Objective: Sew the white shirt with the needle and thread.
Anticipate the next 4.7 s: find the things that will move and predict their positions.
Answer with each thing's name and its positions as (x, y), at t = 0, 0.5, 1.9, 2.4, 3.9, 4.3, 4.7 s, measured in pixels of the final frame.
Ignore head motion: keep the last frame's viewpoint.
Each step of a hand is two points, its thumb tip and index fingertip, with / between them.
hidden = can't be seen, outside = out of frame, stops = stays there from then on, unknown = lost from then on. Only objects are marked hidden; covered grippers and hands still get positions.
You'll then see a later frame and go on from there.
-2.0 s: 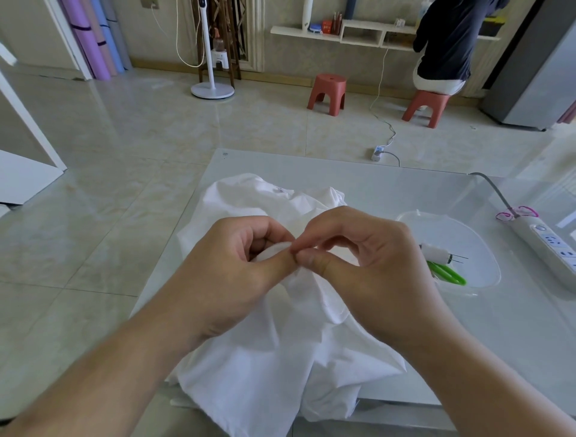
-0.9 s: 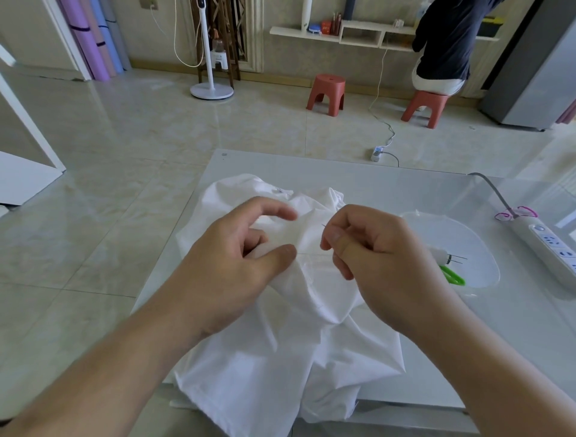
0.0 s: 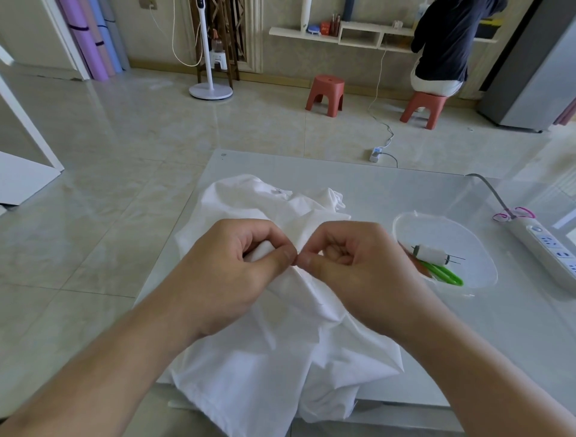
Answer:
left hand: (294, 249)/(298, 264) (294, 249)/(299, 264) (293, 250)/(297, 265) (293, 249)/(298, 263) (300, 249)/(299, 226) (302, 264)/(299, 226) (303, 254)/(297, 261)
right hand: (298, 256)/(309, 268) (318, 256)/(309, 242) (297, 264)/(309, 276) (303, 262)/(304, 261) (324, 250)/(312, 228) (316, 241)/(319, 266) (320, 239)/(322, 262)

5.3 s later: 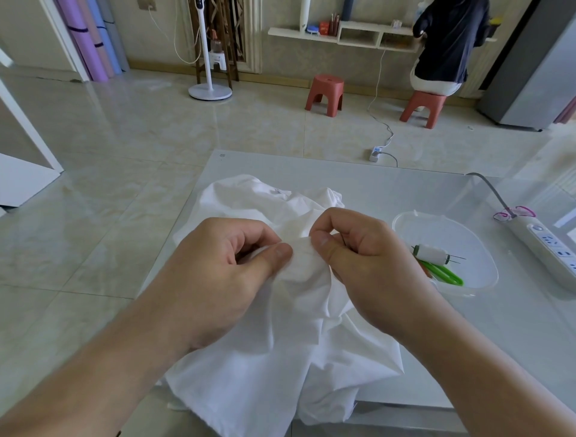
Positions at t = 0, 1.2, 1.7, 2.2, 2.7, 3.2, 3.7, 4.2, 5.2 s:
sewing needle with white thread: (343, 240) (342, 227) (326, 216) (302, 256) (309, 254) (310, 256) stops
left hand: (287, 243)/(280, 268) (283, 243)/(299, 259) (281, 241)/(298, 248) (283, 246)/(308, 250) (284, 249)/(309, 253) (286, 250)/(304, 259) (289, 247)/(302, 258) (286, 252)/(298, 260) (291, 257)/(294, 267)
right hand: (320, 238)/(324, 260) (332, 234)/(326, 246) (333, 232)/(330, 230) (308, 269)/(322, 284) (318, 269)/(329, 281) (322, 269)/(329, 277) (321, 273)/(326, 280) (317, 266)/(327, 278) (321, 271)/(328, 281)

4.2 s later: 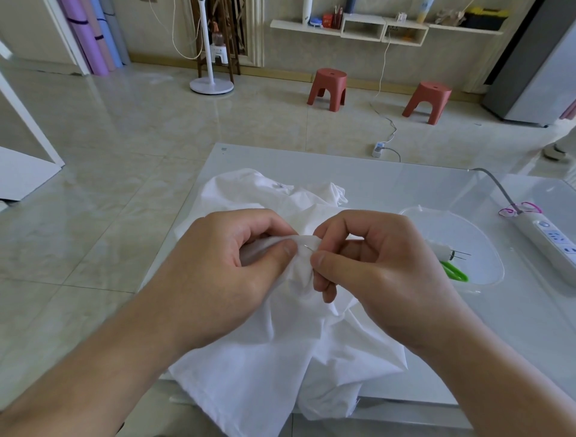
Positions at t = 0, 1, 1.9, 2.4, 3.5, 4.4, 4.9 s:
sewing needle with white thread: (310, 249) (311, 253) (310, 261) (312, 275) (310, 282) (301, 249) (294, 238)
left hand: (290, 246)/(302, 254) (295, 251)/(298, 261) (294, 250)/(296, 263) (299, 263)/(303, 275) (310, 278)/(308, 280) (304, 254)/(309, 259) (305, 247)/(306, 252)
right hand: (321, 261)/(332, 273) (325, 265)/(333, 276) (315, 269)/(327, 271) (319, 281)/(327, 280) (307, 296)/(318, 290) (319, 264)/(322, 263) (312, 254)/(314, 242)

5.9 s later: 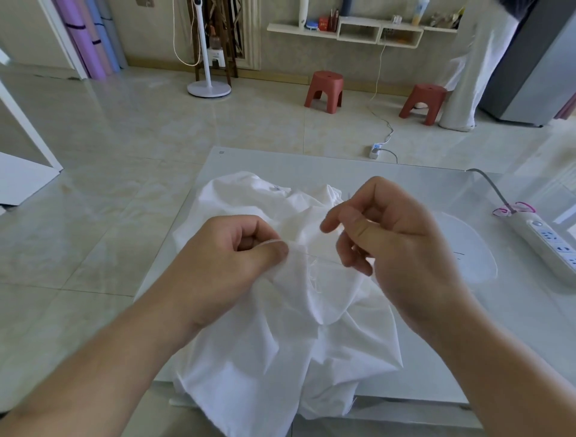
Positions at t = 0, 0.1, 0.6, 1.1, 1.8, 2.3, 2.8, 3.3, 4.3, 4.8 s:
sewing needle with white thread: (341, 203) (333, 217) hidden hidden hidden hidden hidden hidden hidden hidden
left hand: (281, 247)/(282, 262) (283, 248)/(284, 260) (305, 266)/(307, 271) (300, 261)/(301, 267) (293, 255)/(294, 262) (295, 256)/(296, 262) (295, 254)/(297, 260) (290, 253)/(291, 258) (282, 246)/(282, 253) (268, 235)/(269, 242)
right hand: (348, 218)/(353, 225) (340, 226)/(340, 238) (359, 214)/(362, 229) (343, 221)/(336, 232) (347, 233)/(346, 240) (326, 249)/(331, 261) (300, 258)/(299, 267) (335, 244)/(320, 234) (376, 253)/(386, 252) (390, 235)/(401, 239)

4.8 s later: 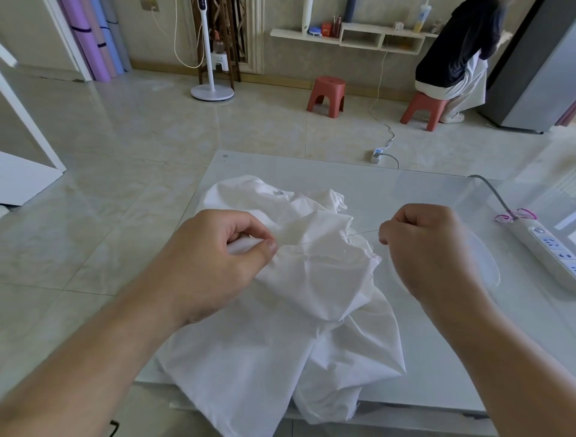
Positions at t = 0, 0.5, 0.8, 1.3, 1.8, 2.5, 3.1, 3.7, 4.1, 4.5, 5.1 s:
sewing needle with white thread: hidden hidden hidden (341, 245) (339, 249) (338, 246) (341, 253) (345, 240) (329, 222) (306, 249) (306, 261)
left hand: (274, 239)/(276, 246) (262, 226)/(266, 231) (288, 235)/(285, 240) (280, 248)/(281, 248) (282, 248)/(279, 255) (291, 231)/(271, 257) (286, 244)/(279, 258) (283, 245)/(294, 255) (279, 237)/(290, 246) (280, 239)/(291, 251) (291, 246)/(300, 257)
right hand: (395, 241)/(405, 245) (410, 228)/(415, 236) (319, 247)/(309, 228) (317, 254)/(319, 263) (308, 257)/(311, 269) (317, 257)/(312, 273) (300, 265)/(309, 274) (322, 260)/(312, 253) (338, 238)/(310, 236) (312, 265)/(320, 273) (313, 274)/(323, 283)

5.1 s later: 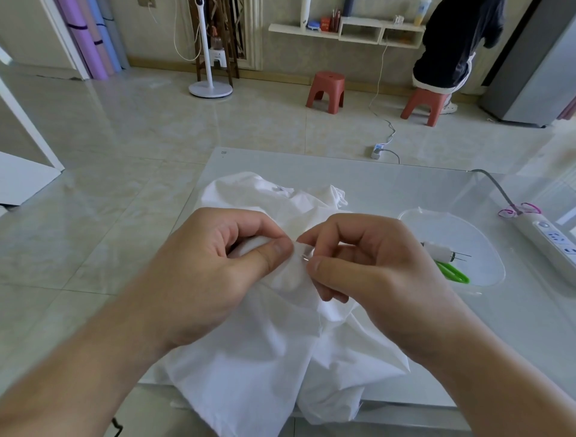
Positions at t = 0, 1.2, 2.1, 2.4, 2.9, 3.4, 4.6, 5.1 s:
white shirt: (285, 305) (286, 308) (283, 311) (283, 313) (284, 317) (287, 314) (288, 308) (288, 309)
sewing needle with white thread: (306, 259) (305, 261) (304, 271) (306, 276) (305, 285) (305, 274) hidden (316, 252)
left hand: (290, 242)/(299, 254) (296, 243)/(290, 261) (299, 263)/(290, 265) (299, 264)/(295, 269) (317, 278)/(305, 275) (301, 273)/(304, 269) (303, 250)/(300, 262) (296, 260)/(292, 271)
right hand: (313, 272)/(323, 281) (316, 272)/(324, 280) (310, 277)/(318, 277) (311, 283)/(319, 283) (308, 293)/(314, 289) (318, 281)/(312, 274) (301, 266)/(297, 242) (327, 238)/(333, 240)

